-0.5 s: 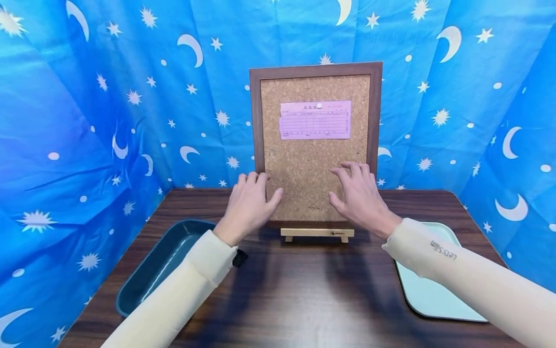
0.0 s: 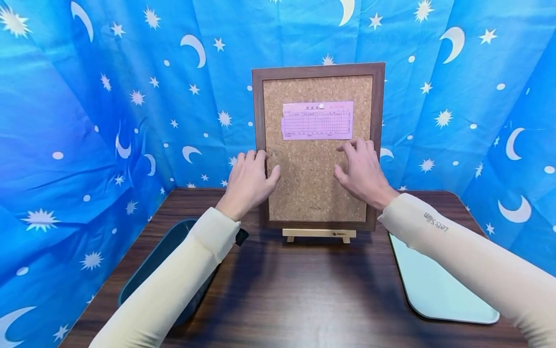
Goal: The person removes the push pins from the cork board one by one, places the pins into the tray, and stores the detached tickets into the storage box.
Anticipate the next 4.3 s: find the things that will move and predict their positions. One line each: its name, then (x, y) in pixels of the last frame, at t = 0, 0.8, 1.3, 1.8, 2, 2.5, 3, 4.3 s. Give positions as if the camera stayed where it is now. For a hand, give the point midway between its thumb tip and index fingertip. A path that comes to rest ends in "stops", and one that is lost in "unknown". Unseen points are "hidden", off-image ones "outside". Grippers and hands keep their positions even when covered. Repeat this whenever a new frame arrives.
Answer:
left hand: (261, 163) (258, 136) (266, 128) (269, 126) (271, 126) (274, 123) stops
right hand: (324, 159) (315, 126) (311, 113) (306, 109) stops

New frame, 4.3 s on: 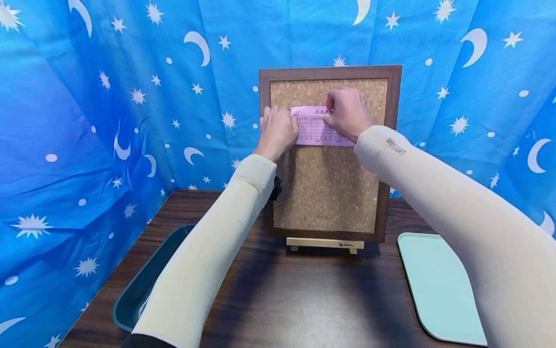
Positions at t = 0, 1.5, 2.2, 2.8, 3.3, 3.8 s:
pink paper ticket: (322, 127) (326, 124) (309, 128) (272, 151) (214, 184) (188, 243)
left hand: (280, 122) (281, 118) (266, 114) (229, 139) (172, 170) (157, 226)
right hand: (317, 114) (333, 118) (365, 142) (393, 188) (420, 224) (414, 251)

